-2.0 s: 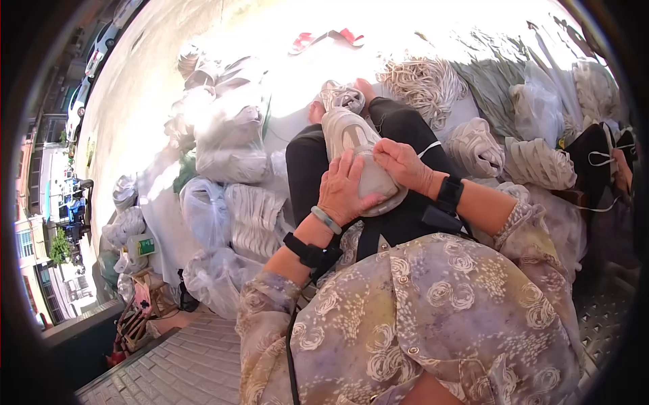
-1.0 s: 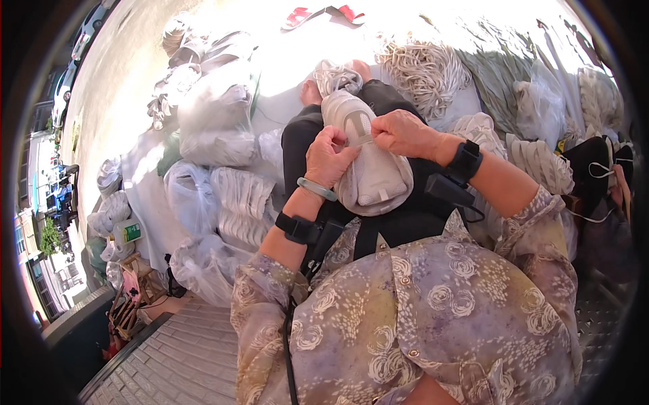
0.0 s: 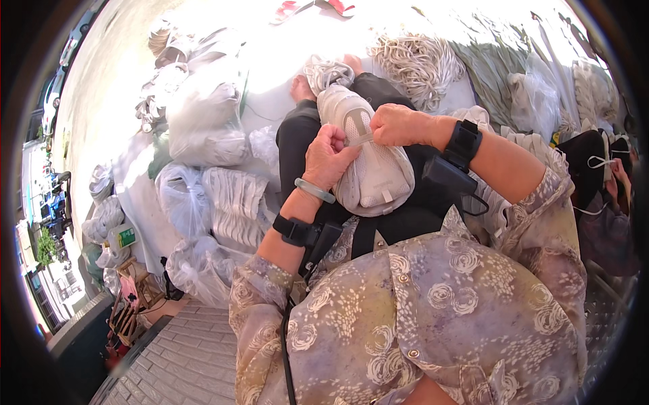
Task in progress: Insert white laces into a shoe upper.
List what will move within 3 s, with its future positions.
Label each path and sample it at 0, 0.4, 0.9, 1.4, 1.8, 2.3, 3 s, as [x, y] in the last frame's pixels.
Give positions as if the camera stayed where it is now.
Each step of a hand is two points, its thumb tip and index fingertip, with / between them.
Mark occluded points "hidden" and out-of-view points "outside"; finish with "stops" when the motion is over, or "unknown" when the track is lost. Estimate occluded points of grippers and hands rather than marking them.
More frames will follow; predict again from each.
left hand: [357, 149]/[346, 138] [358, 152]/[349, 142] [358, 151]/[351, 142] [360, 150]/[360, 138] [364, 147]/[363, 139] [293, 159]/[291, 162] [327, 159]/[327, 159]
right hand: [382, 139]/[384, 139] [379, 143]/[384, 141] [380, 137]/[379, 133] [371, 135]/[365, 128] [377, 137]/[379, 136] [403, 132]/[393, 127] [413, 129]/[412, 123]

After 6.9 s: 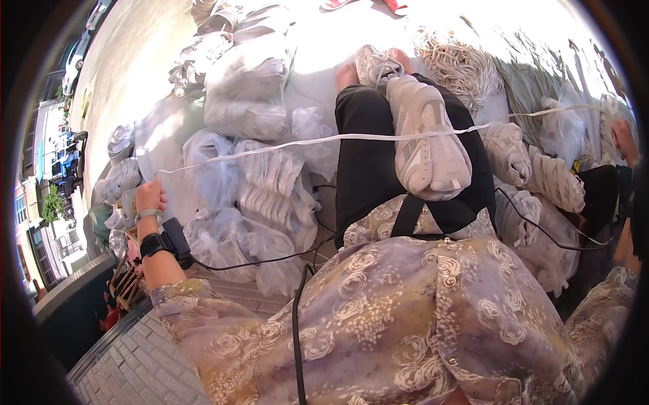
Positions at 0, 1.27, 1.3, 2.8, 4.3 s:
flat white shoelace: [416, 136] [401, 131] [400, 131] [420, 134] [433, 136]
left hand: [159, 182]/[163, 194] [330, 221]/[332, 234] [331, 222]/[333, 234] [368, 177]/[370, 165] [433, 161]/[436, 146]

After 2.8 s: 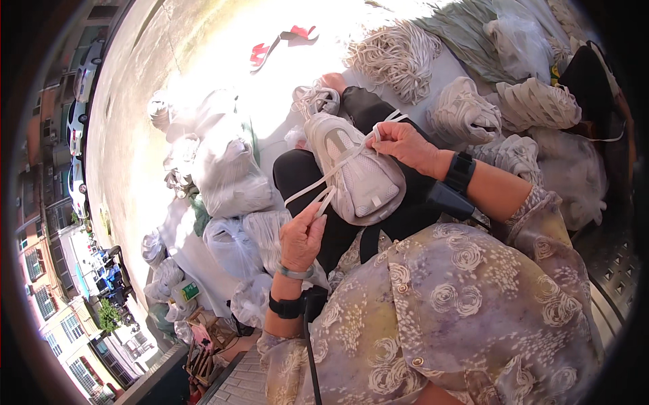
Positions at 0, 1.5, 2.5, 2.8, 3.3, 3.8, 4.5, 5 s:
flat white shoelace: [349, 157] [359, 152] [352, 159] [348, 165] [340, 168] [346, 161] [360, 147] [354, 144]
left hand: [319, 218]/[318, 207] [366, 177]/[363, 161] [357, 176]/[349, 161] [314, 207]/[313, 202] [253, 193]/[262, 193] [298, 180]/[302, 178] [353, 165]/[362, 158] [342, 165]/[351, 151]
right hand: [372, 146]/[372, 146] [364, 140]/[365, 142] [364, 147]/[372, 140] [367, 141]/[374, 134] [367, 149]/[363, 137] [362, 139]/[369, 139] [364, 132]/[365, 133] [358, 136]/[359, 135]

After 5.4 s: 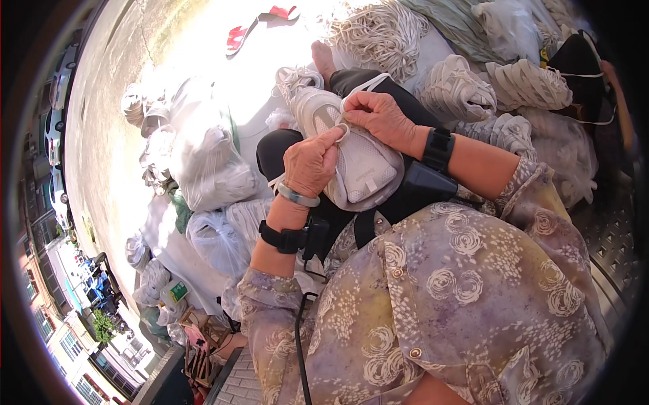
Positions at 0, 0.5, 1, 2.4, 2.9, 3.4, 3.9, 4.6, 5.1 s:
left hand: [332, 144]/[342, 129] [332, 145]/[341, 129] [332, 145]/[343, 129] [333, 144]/[344, 129] [319, 142]/[324, 133] [321, 145]/[328, 152] [300, 136]/[318, 137] [301, 139]/[316, 137] [290, 133]/[314, 134]
right hand: [346, 116]/[347, 114] [349, 115]/[349, 114] [353, 115]/[354, 113] [352, 118]/[355, 114] [353, 125]/[346, 109] [370, 123]/[366, 115] [366, 118]/[363, 112] [364, 126]/[365, 122] [361, 122]/[372, 114]

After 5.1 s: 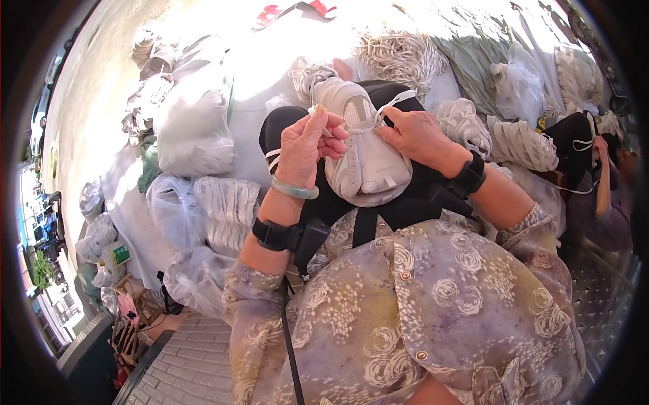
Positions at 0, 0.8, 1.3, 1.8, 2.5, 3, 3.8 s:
flat white shoelace: [361, 131] [348, 130] [351, 131] [351, 130] [355, 124] stops
left hand: [320, 110]/[339, 121] [330, 116]/[345, 115] [348, 133]/[350, 132] [340, 132]/[340, 133] [341, 126]/[339, 128] [346, 125]/[339, 127] [340, 146]/[332, 137]
right hand: [382, 127]/[393, 124] [359, 134]/[355, 142] [363, 134]/[363, 143] [377, 142]/[373, 143] [381, 140]/[373, 133] [381, 139]/[373, 133] [372, 138]/[366, 131]

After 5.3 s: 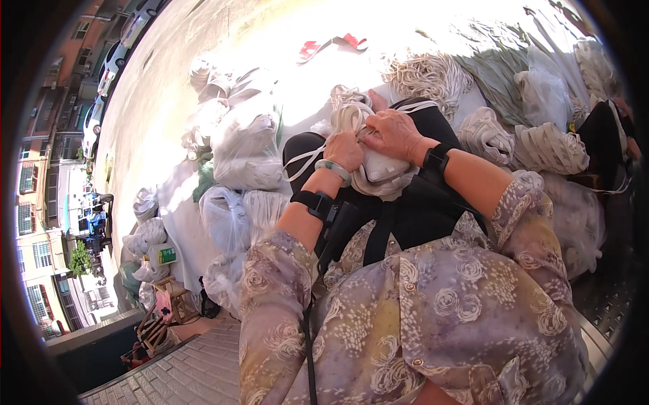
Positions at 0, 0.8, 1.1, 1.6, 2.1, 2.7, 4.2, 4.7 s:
white shoe upper: [372, 154] [390, 151] [385, 151] [391, 151] [397, 145] [385, 129] [398, 154] [391, 156]
flat white shoelace: [359, 133] [377, 136] [375, 138] [385, 141] [391, 136] [428, 115] [407, 152] [392, 147]
left hand: [358, 142]/[353, 141] [371, 150]/[366, 145] [369, 152]/[368, 145] [375, 152]/[381, 143] [380, 145]/[386, 141] [375, 143]/[379, 142] [385, 160]/[381, 154] [366, 127]/[367, 120]
right hand: [366, 137]/[373, 131] [383, 148]/[391, 130] [381, 146]/[391, 134] [394, 148]/[399, 134] [396, 142]/[401, 125] [377, 153]/[381, 153] [517, 219]/[521, 227] [413, 167]/[418, 158]

